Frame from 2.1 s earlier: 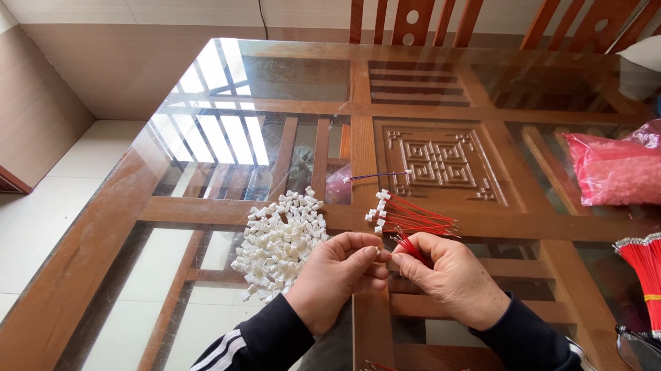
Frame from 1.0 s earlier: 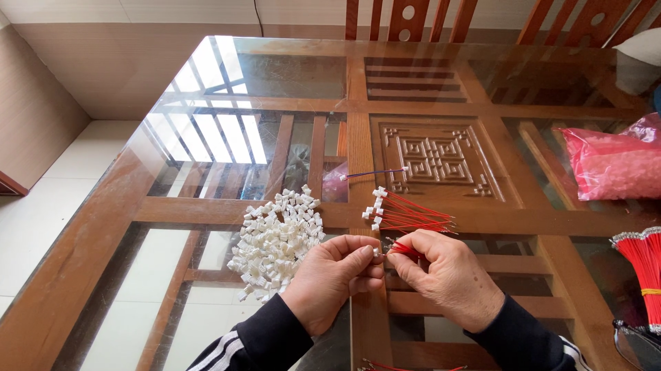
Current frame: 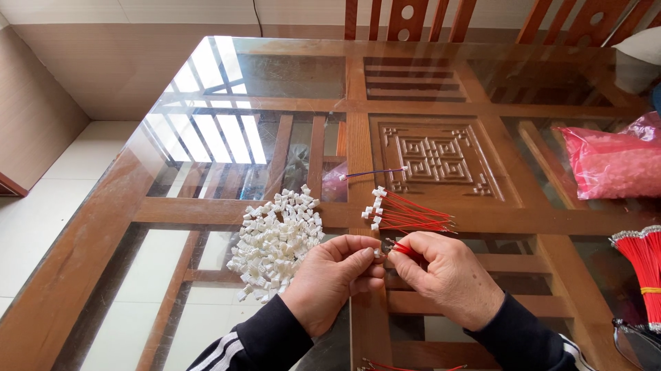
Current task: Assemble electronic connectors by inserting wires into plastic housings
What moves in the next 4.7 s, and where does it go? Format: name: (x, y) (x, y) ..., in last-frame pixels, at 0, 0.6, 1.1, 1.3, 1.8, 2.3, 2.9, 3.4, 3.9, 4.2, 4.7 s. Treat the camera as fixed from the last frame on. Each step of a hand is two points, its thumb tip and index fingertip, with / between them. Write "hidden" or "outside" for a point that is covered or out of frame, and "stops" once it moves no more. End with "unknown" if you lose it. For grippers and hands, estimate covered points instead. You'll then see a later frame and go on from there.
bunch of red wires: (402, 248) (396, 252) (426, 222) (402, 235) (395, 243) (391, 246) (393, 251) (402, 245) (400, 246) stops
left hand: (374, 251)/(377, 247) (379, 247)/(381, 247) (370, 240)/(374, 236) (333, 213)/(339, 203) (328, 246)/(324, 240) (310, 245)/(318, 250) (376, 256)/(379, 258) (372, 250)/(379, 244) (370, 253)/(372, 239) (372, 253)/(376, 247) (368, 251)/(374, 246)
right hand: (394, 254)/(406, 270) (387, 253)/(397, 269) (421, 228)/(412, 221) (396, 243)/(398, 248) (389, 250)/(386, 251) (383, 258)/(385, 259) (381, 260)/(383, 262) (386, 255)/(390, 260) (388, 256)/(392, 263) (390, 257)/(395, 266) (389, 258)/(395, 268)

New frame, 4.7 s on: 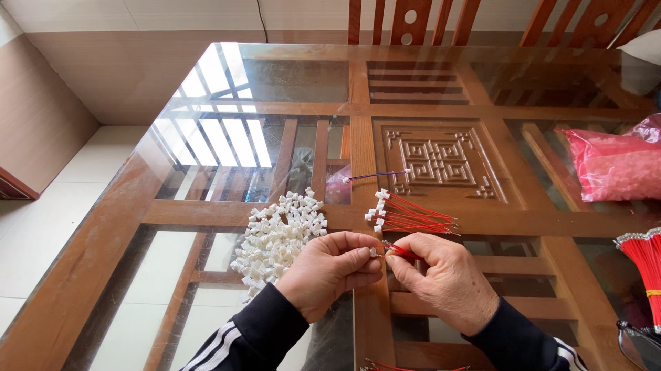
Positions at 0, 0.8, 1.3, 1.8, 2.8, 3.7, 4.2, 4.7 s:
bunch of red wires: (399, 250) (395, 253) (417, 232) (398, 242) (403, 245) (396, 255) (392, 257) (413, 232)
left hand: (370, 252)/(376, 246) (379, 250)/(380, 247) (338, 280)/(332, 261) (356, 258)/(358, 258) (374, 258)/(386, 251) (379, 267)/(377, 257) (378, 265)/(372, 264) (331, 283)/(329, 268)
right hand: (390, 258)/(396, 268) (385, 256)/(385, 263) (407, 239)/(401, 224) (396, 247)/(393, 257) (389, 255)/(393, 262) (389, 262)/(396, 270) (384, 263)/(389, 270) (409, 237)/(402, 224)

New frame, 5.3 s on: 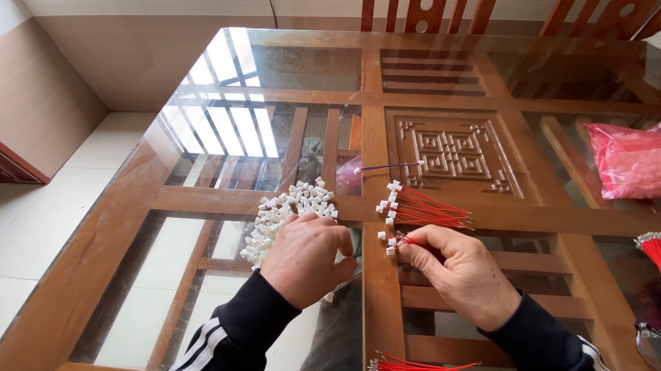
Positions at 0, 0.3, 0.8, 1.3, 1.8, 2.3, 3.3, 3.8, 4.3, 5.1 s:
bunch of red wires: (412, 242) (408, 250) (405, 249) (412, 246) (412, 249) (405, 252) (421, 229) (409, 242) (406, 243) (411, 240)
left hand: (351, 262)/(346, 259) (391, 260)/(388, 258) (390, 255)/(386, 261) (391, 263)/(392, 242) (393, 264)/(388, 252) (394, 263)/(386, 257) (338, 249)/(333, 245) (334, 244)/(328, 254) (388, 250)/(388, 250) (388, 246)/(392, 241)
right hand: (402, 249)/(398, 251) (396, 260)/(392, 261) (398, 259)/(394, 260) (400, 254)/(401, 262) (398, 255)/(404, 265) (395, 258)/(398, 264) (416, 239)/(406, 224) (402, 250)/(399, 253) (400, 252)/(392, 251) (401, 253)/(400, 255)

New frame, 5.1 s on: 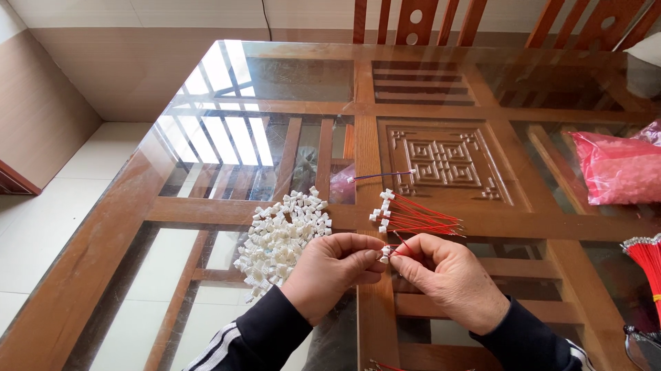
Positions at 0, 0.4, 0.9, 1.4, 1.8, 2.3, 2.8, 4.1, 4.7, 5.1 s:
bunch of red wires: (404, 247) (402, 251) (407, 248) (408, 248) (403, 252) (403, 248) (415, 234) (404, 252) stops
white plastic connector housing: (383, 253) (376, 254) (381, 255) (379, 254) (381, 255) (378, 260) (374, 265) stops
left hand: (381, 254)/(385, 249) (374, 250)/(385, 250) (380, 254)/(389, 249) (375, 253)/(388, 248) (379, 253)/(387, 248) (360, 246)/(370, 235) (328, 275)/(328, 265) (359, 243)/(363, 242) (379, 260)/(380, 246) (375, 253)/(380, 243)
right hand: (394, 261)/(393, 262) (391, 261)/(386, 264) (397, 261)/(398, 268) (400, 259)/(400, 264) (399, 260)/(400, 267) (395, 255)/(393, 254) (413, 245)/(407, 229) (394, 257)/(392, 255) stops

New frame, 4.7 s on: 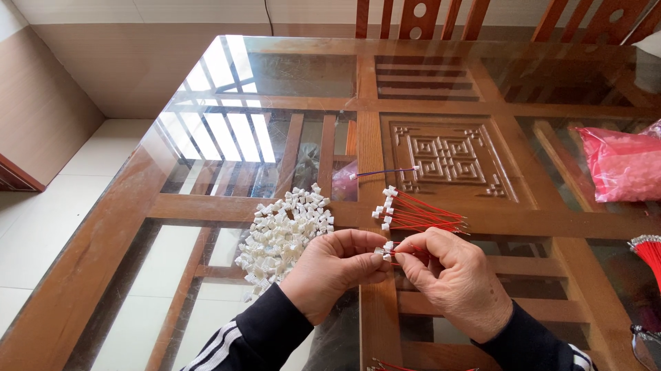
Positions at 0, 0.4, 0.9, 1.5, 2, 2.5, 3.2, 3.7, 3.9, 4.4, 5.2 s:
bunch of red wires: (407, 250) (409, 250) (403, 254) (401, 258) (401, 258) (398, 257) (402, 257) (401, 256) (403, 253) (423, 230) (400, 272)
left hand: (382, 257)/(383, 244) (379, 251)/(384, 240) (387, 265)/(386, 249) (389, 268)/(390, 249) (385, 263)/(393, 253) (383, 261)/(390, 252) (387, 260)/(391, 251) (385, 261)/(390, 247) (356, 249)/(368, 225) (331, 297)/(325, 266) (337, 316)/(334, 293)
right hand: (400, 257)/(396, 254) (398, 254)/(396, 252) (400, 257)/(398, 259) (401, 260)/(399, 267) (399, 264)/(397, 267) (396, 262)/(395, 266) (394, 260)/(394, 261) (393, 258)/(394, 257) (395, 255)/(394, 251) (419, 240)/(408, 223) (404, 280)/(396, 267)

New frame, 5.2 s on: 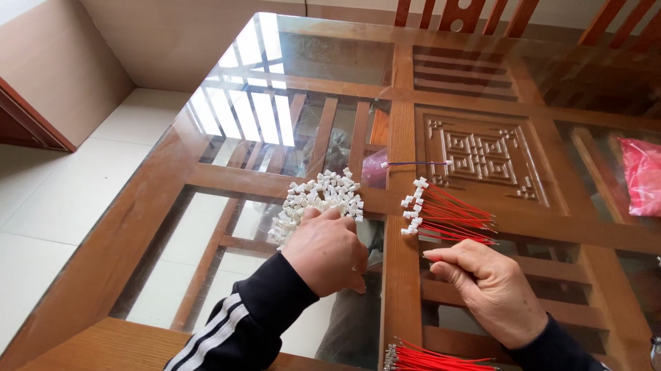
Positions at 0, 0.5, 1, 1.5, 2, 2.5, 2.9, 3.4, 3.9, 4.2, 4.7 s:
bunch of red wires: (430, 259) (429, 264) (434, 255) (427, 260) (430, 259) (432, 261) (433, 262) (436, 268) (439, 268) (437, 268) (436, 264)
white plastic connector housing: hidden hidden (408, 258) (414, 255) stops
left hand: (363, 294)/(361, 273) (366, 275)/(368, 279) (415, 267)/(420, 254) (418, 261)/(418, 254) (411, 243)/(415, 252) (414, 245)/(416, 257) stops
right hand: (433, 267)/(426, 253) (434, 270)/(428, 262) (445, 261)/(442, 264) (438, 266)/(436, 271) (441, 262)/(439, 268) (439, 263)/(441, 267) (444, 262)/(444, 268) (448, 267)/(447, 272) (451, 274)/(452, 280) (448, 274)/(448, 278) (443, 266)/(443, 261)

